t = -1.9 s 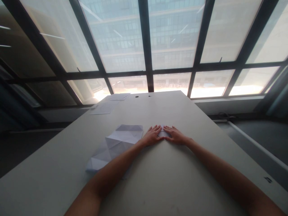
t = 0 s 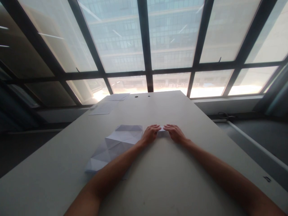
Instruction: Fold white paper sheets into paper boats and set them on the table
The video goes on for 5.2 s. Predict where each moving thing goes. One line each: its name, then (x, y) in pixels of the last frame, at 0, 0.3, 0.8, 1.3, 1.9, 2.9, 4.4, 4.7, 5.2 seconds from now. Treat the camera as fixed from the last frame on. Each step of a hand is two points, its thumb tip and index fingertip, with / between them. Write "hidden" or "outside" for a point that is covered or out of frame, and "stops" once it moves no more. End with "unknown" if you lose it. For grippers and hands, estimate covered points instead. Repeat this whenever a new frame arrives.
left hand: (159, 132)/(163, 128) (164, 137)/(164, 128) (161, 133)/(164, 129) (161, 133)/(163, 129) (157, 134)/(162, 129) (161, 135)/(164, 133) stops
right hand: (169, 131)/(162, 128) (167, 135)/(162, 129) (164, 133)/(162, 128) (167, 132)/(165, 125) (175, 132)/(170, 123) (161, 139)/(161, 129) (168, 131)/(170, 125) (168, 131)/(170, 130) (166, 133)/(167, 132)

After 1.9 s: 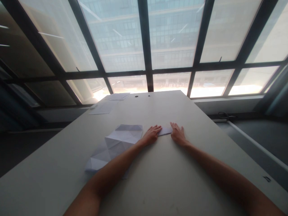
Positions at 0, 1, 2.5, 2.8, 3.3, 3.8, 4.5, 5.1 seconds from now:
left hand: (157, 134)/(162, 128) (161, 135)/(164, 132) (161, 135)/(164, 131) (162, 135)/(161, 128) (161, 134)/(159, 129) (161, 131)/(160, 131) (161, 132)/(164, 126) (158, 127)/(161, 128)
right hand: (175, 131)/(170, 122) (161, 138)/(161, 129) (168, 130)/(170, 125) (168, 130)/(169, 130) (166, 133)/(167, 132) (166, 132)/(166, 130) (164, 131)/(163, 128) (164, 131)/(160, 128)

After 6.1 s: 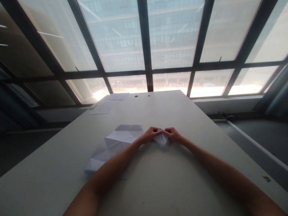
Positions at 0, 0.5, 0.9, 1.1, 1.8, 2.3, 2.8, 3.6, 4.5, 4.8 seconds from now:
white folded paper boat: (162, 137) (161, 132) (158, 128) (158, 129) (158, 128) (161, 138) (161, 138) (161, 127) (157, 124) (162, 131)
left hand: (163, 131)/(161, 136) (162, 131)/(162, 131) (160, 128)/(160, 128) (159, 127)/(160, 127) (159, 127)/(160, 127) (163, 133)/(159, 138) (162, 130)/(160, 136) (153, 121)/(156, 123) (154, 123)/(154, 122) (160, 128)/(159, 127)
right hand: (162, 132)/(166, 136) (162, 134)/(163, 129) (161, 134)/(163, 136) (161, 134)/(164, 137) (162, 133)/(165, 138) (163, 132)/(165, 136) (163, 132)/(166, 135) (170, 123)/(170, 127) (167, 126)/(170, 126) (163, 132)/(164, 134)

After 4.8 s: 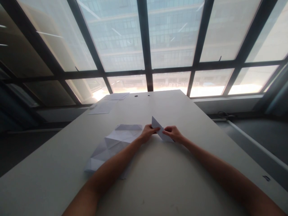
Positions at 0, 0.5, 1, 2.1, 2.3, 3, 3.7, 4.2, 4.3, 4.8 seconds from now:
white folded paper boat: (162, 131) (163, 136) (162, 131) (161, 132) (159, 132) (159, 127) (159, 127) (154, 124) (155, 125) (163, 136)
left hand: (160, 128)/(159, 127) (157, 124)/(158, 126) (162, 129)/(162, 128) (161, 129)/(160, 129) (157, 124)/(157, 125) (160, 128)/(160, 128) (156, 124)/(156, 124) (152, 121)/(151, 121) stops
right hand: (163, 132)/(163, 134) (163, 135)/(166, 137) (162, 132)/(165, 135) (161, 136)/(164, 139) (161, 138)/(165, 140) (159, 135)/(161, 138) (165, 125)/(164, 133) (162, 130)/(165, 136) (162, 131)/(165, 136) (162, 133)/(167, 137)

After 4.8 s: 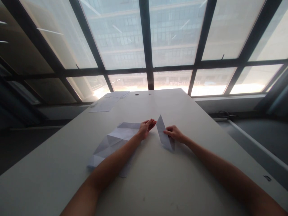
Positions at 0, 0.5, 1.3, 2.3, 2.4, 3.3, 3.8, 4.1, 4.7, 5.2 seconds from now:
white folded paper boat: (164, 134) (164, 128) (162, 128) (164, 128) (164, 128) (164, 130) (164, 130) (164, 131) (170, 111) (166, 109)
left hand: (154, 119)/(154, 121) (165, 129)/(164, 123) (163, 130)/(163, 127) (163, 130)/(163, 131) (163, 130)/(164, 130) (160, 132)/(162, 130) (154, 124)/(156, 124) stops
right hand: (163, 132)/(168, 136) (164, 126)/(167, 133) (167, 129)/(169, 130) (166, 129)/(164, 128) (165, 129)/(164, 128) (167, 133)/(168, 132) (165, 126)/(168, 128) (164, 129)/(166, 130) (170, 109)/(170, 108) (164, 108)/(166, 105)

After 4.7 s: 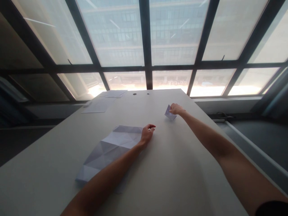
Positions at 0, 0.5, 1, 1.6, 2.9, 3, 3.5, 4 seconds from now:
creased white paper sheet: (112, 152) (112, 152) (112, 152) (113, 159) (150, 150) (159, 157) (165, 157) (166, 157)
left hand: (153, 128)/(156, 127) (153, 128)/(156, 126) (150, 124)/(152, 122) (134, 117)/(136, 115) (145, 121)/(149, 120) (147, 124)/(151, 124) (139, 129)/(142, 130) (161, 154)/(164, 137)
right hand: (170, 112)/(171, 110) (164, 110)/(166, 107) (166, 104)/(165, 107) (137, 133)/(138, 130) (162, 123)/(161, 124) (166, 127)/(165, 128) (171, 127)/(170, 128) (171, 132)/(169, 125)

